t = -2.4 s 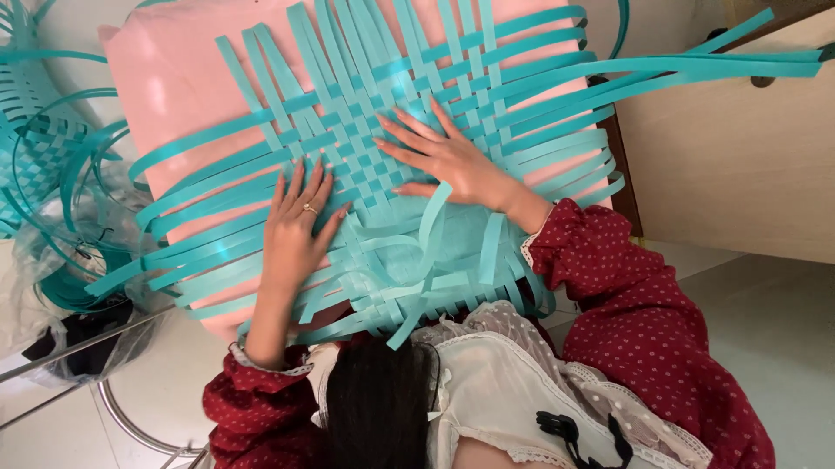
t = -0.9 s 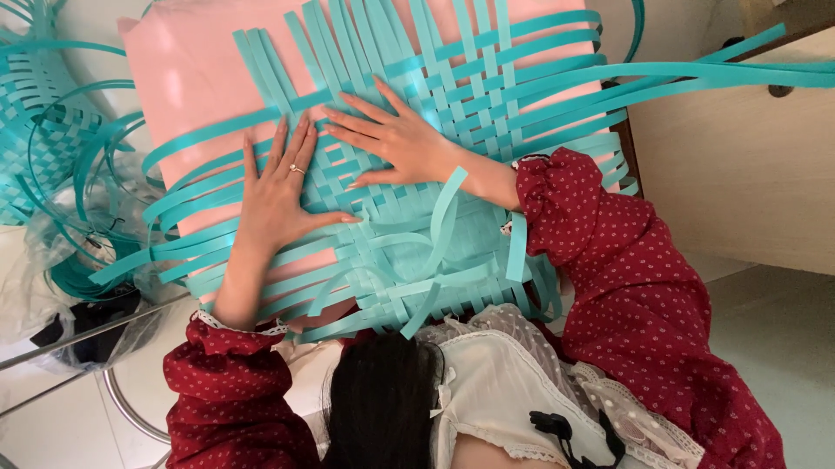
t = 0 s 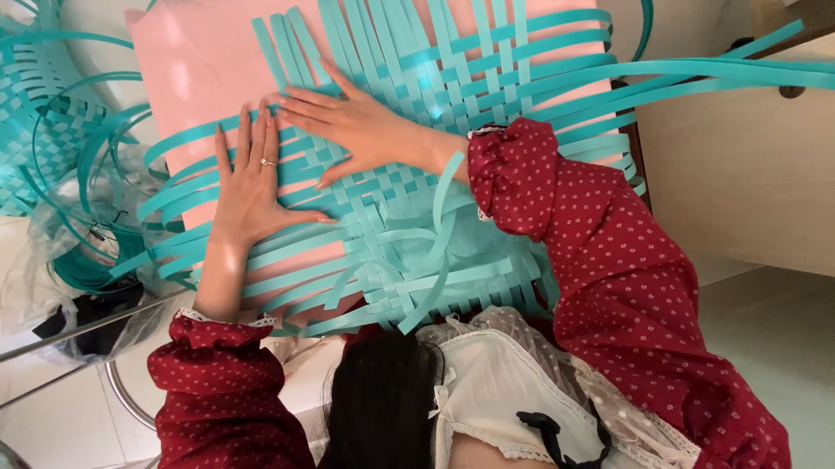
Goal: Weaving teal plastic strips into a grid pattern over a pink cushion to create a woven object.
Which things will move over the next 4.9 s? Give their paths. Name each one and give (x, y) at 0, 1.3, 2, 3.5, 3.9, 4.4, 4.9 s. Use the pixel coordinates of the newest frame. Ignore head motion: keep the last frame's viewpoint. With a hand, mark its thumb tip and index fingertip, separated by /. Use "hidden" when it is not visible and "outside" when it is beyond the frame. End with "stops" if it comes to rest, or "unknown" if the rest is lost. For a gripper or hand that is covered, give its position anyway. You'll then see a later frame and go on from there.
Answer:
right hand: (317, 193)/(277, 113) (374, 203)/(335, 176) (352, 190)/(322, 147) (372, 190)/(342, 135) (366, 200)/(337, 157) (384, 235)/(353, 207) (387, 223)/(359, 207)

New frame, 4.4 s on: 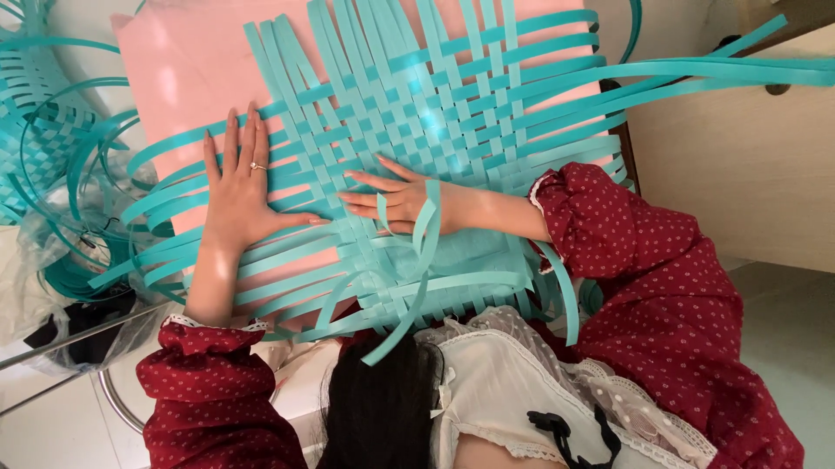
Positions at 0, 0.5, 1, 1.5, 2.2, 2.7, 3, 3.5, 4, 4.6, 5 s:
left hand: (329, 224)/(265, 118) (328, 216)/(265, 106) (355, 185)/(302, 97) (358, 184)/(303, 100) (306, 145)/(289, 98) (312, 214)/(266, 127) (313, 213)/(266, 127) (312, 210)/(260, 116) (339, 220)/(272, 106) (340, 214)/(281, 116) (340, 215)/(282, 118)
right hand: (375, 236)/(343, 208) (378, 224)/(349, 208) (367, 198)/(342, 181) (357, 189)/(328, 113) (357, 203)/(328, 127) (360, 204)/(326, 126) (316, 167)/(291, 95) (376, 139)/(368, 63) (328, 212)/(283, 101) (326, 200)/(299, 116) (326, 199)/(307, 108)

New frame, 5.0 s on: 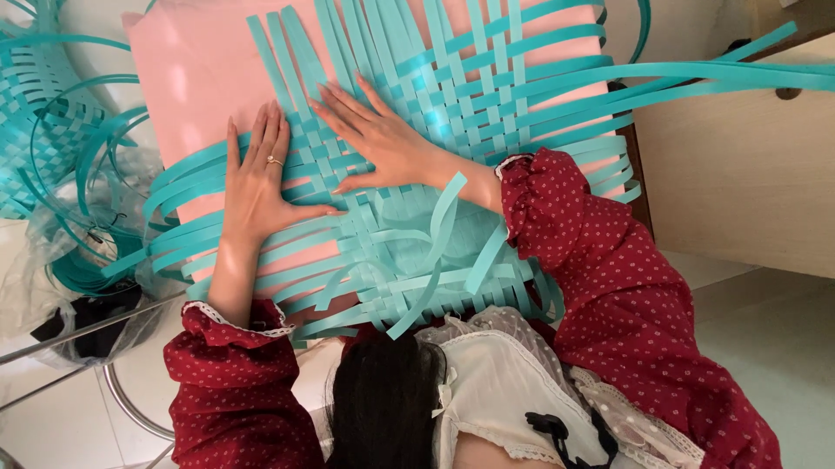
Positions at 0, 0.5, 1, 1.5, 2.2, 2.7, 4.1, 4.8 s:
long dark teal plastic strip: (394, 185) (394, 185) (394, 185) (394, 185) (394, 185) (394, 185) (394, 185) (331, 205)
left hand: (343, 214)/(287, 116) (340, 214)/(307, 146) (316, 198)/(311, 161) (332, 217)/(329, 171) (308, 199)/(290, 147) (332, 203)/(290, 106) (104, 284)/(168, 241) (22, 290)/outside
right hand: (330, 198)/(312, 107) (333, 192)/(315, 119) (337, 152)/(316, 121) (338, 158)/(317, 123) (339, 148)/(319, 122) (340, 148)/(319, 120) (341, 139)/(320, 115) (337, 141)/(316, 116)

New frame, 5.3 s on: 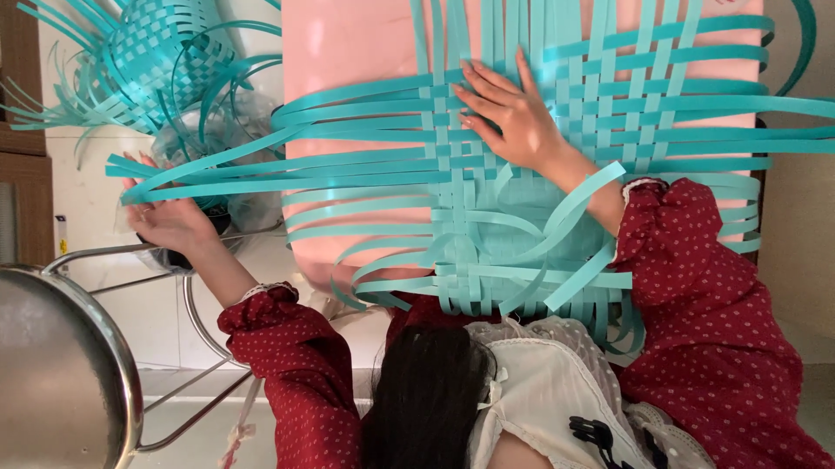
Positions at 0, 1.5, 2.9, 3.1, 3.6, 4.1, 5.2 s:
long dark teal plastic strip: (441, 177) (448, 177) (433, 179) (425, 180) (447, 183) (445, 180) (480, 180)
left hand: (132, 202)/(122, 176) (200, 192)/(231, 172) (150, 180)/(141, 180) (153, 182)/(146, 188) (149, 190)/(154, 183) (144, 190)/(154, 182) (140, 193)/(135, 186)
right hand: (464, 117)/(450, 89) (464, 117)/(451, 90) (462, 112)/(459, 83) (555, 94)/(561, 78) outside/(783, 197) (806, 164)/(795, 200) (831, 173)/(802, 190)

